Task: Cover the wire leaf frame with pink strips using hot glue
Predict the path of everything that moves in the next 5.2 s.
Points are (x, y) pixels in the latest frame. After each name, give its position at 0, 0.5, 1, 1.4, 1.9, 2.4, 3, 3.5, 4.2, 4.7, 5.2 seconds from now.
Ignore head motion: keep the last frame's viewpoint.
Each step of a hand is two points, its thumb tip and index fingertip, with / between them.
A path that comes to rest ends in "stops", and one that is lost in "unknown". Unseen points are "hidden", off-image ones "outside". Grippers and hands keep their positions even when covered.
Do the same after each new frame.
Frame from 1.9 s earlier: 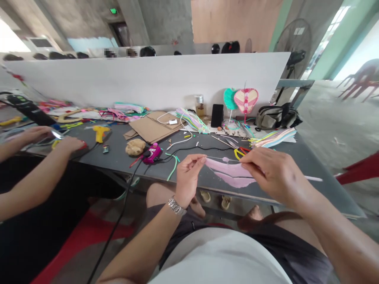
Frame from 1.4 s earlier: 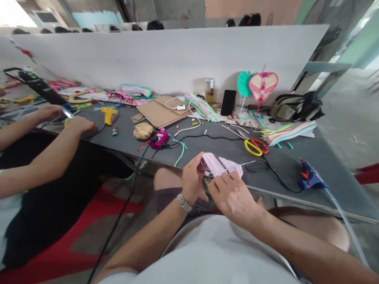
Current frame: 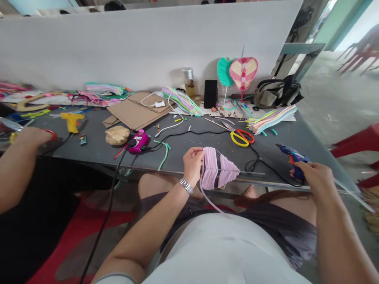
wire leaf frame wrapped in pink strips: (218, 169) (219, 170) (219, 171) (217, 178) (219, 176) (221, 172) (218, 174) stops
blue hot glue gun: (295, 159) (290, 136) (226, 137) (201, 156) (204, 152) (218, 139) (222, 163) stops
left hand: (206, 152)/(202, 152) (208, 151)/(205, 151) (210, 151)/(206, 151) (210, 150)/(207, 153) (213, 151)/(205, 157) (211, 154)/(209, 152) stops
right hand: (291, 161)/(295, 170) (274, 147)/(280, 148) (222, 144)/(225, 148) (211, 154)/(212, 156) (212, 152)/(213, 152) (217, 148)/(224, 145) (228, 163)/(231, 164) (230, 162)/(232, 163) (233, 162)/(234, 165) stops

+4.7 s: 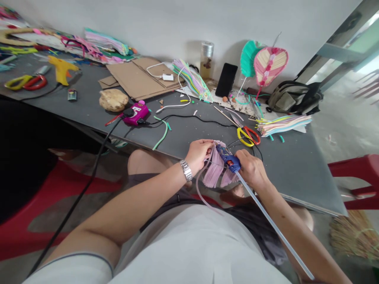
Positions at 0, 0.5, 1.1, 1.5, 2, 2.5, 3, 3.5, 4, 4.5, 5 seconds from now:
wire leaf frame wrapped in pink strips: (218, 170) (218, 170) (224, 169) (226, 173) (226, 175) (227, 177) (227, 179) stops
blue hot glue gun: (228, 159) (228, 159) (250, 135) (234, 130) (236, 133) (239, 134) (239, 135) (239, 135) (238, 137) (243, 137) (240, 138)
left hand: (216, 145)/(214, 143) (216, 145)/(214, 144) (218, 148)/(217, 145) (223, 151)/(221, 149) (223, 153)/(222, 153) (226, 154)/(223, 154) (227, 156)/(223, 157) (231, 158)/(228, 160) stops
right hand: (235, 160)/(236, 163) (234, 160)/(236, 163) (236, 145)/(239, 142) (225, 145)/(226, 139) (227, 147)/(228, 141) (229, 148)/(229, 141) (228, 149)/(229, 143) (230, 152)/(229, 145) (230, 153)/(229, 145) (233, 154)/(232, 145) (233, 154)/(231, 146)

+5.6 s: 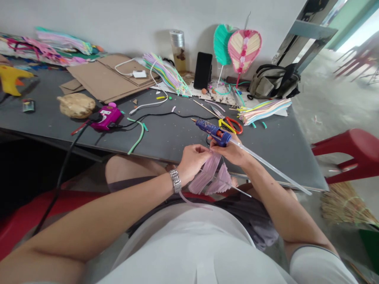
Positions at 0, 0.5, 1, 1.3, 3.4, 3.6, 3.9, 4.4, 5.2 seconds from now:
wire leaf frame wrapped in pink strips: (211, 174) (212, 175) (211, 176) (208, 176) (215, 160) (215, 160) (215, 161) (208, 167) (209, 159)
blue hot glue gun: (215, 133) (218, 133) (210, 137) (205, 134) hidden hidden hidden (227, 128) (239, 119)
left hand: (214, 153)/(210, 156) (213, 153)/(210, 156) (213, 154)/(207, 158) (212, 156)/(209, 158) (214, 161)/(211, 155) (215, 162)/(212, 155) (213, 161)/(212, 155) (204, 151)/(202, 150) (199, 130)/(204, 140)

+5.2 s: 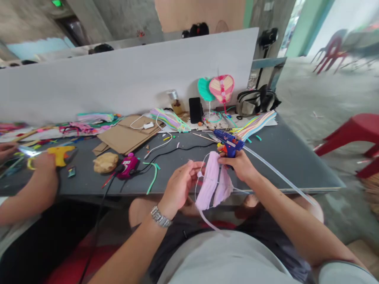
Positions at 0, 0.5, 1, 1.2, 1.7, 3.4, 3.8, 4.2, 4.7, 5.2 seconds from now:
wire leaf frame wrapped in pink strips: (214, 182) (227, 178) (219, 171) (209, 173) (206, 174) (194, 188) (197, 182) (199, 185) (204, 189) (206, 195)
blue hot glue gun: (229, 143) (231, 136) (241, 137) (245, 138) (253, 154) (194, 157) (205, 152) (209, 156) (219, 163) (229, 187)
left hand: (199, 162)/(205, 167) (222, 152)/(213, 144) (211, 152)/(205, 156) (202, 155)/(197, 160) (199, 158)/(195, 164) unknown
right hand: (218, 161)/(219, 150) (218, 151)/(216, 145) unknown

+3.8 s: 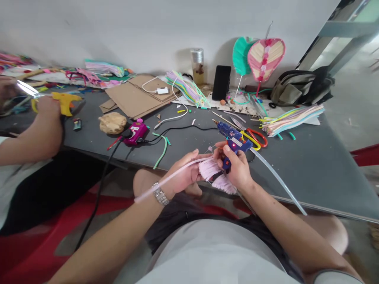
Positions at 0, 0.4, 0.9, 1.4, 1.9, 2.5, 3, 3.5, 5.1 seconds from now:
wire leaf frame wrapped in pink strips: (217, 174) (218, 179) (222, 184) (222, 190) (220, 194) (225, 197) (230, 196) (230, 180) (221, 171)
blue hot glue gun: (235, 140) (238, 147) (250, 160) (252, 188) (248, 190) (242, 183) (244, 174) (261, 148) (232, 138)
left hand: (205, 154)/(213, 158) (211, 161)/(213, 163) (217, 178)/(213, 176) (216, 182)/(214, 178) (217, 186)/(215, 184) (219, 195)/(212, 197) (225, 196)/(214, 194) (225, 178)/(217, 178) (209, 186)/(215, 176)
right hand: (224, 146)/(218, 147) (230, 152)/(221, 153) (242, 166)/(233, 166) (245, 201)/(246, 198) (243, 201)/(248, 205) (240, 193)/(241, 199) (242, 186)/(240, 190) (247, 163)/(249, 159) (224, 146)/(227, 147)

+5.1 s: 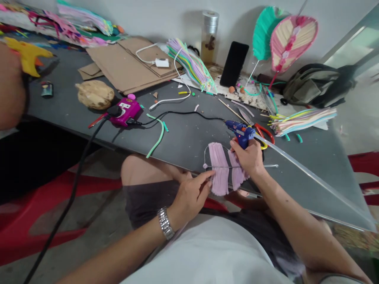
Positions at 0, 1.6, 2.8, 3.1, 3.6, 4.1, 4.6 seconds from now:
blue hot glue gun: (241, 133) (241, 162) (247, 167) (252, 178) (242, 185) (239, 185) (238, 185)
left hand: (210, 183)/(216, 173) (211, 184)/(215, 175) (210, 178)/(218, 177) (213, 168)/(215, 169) (212, 165)/(214, 167) (214, 163)/(211, 168) (215, 162)/(213, 166)
right hand: (231, 141)/(233, 142) (238, 174)/(237, 174) (244, 179)/(239, 173) (245, 188)/(248, 186) (240, 193)/(245, 192) stops

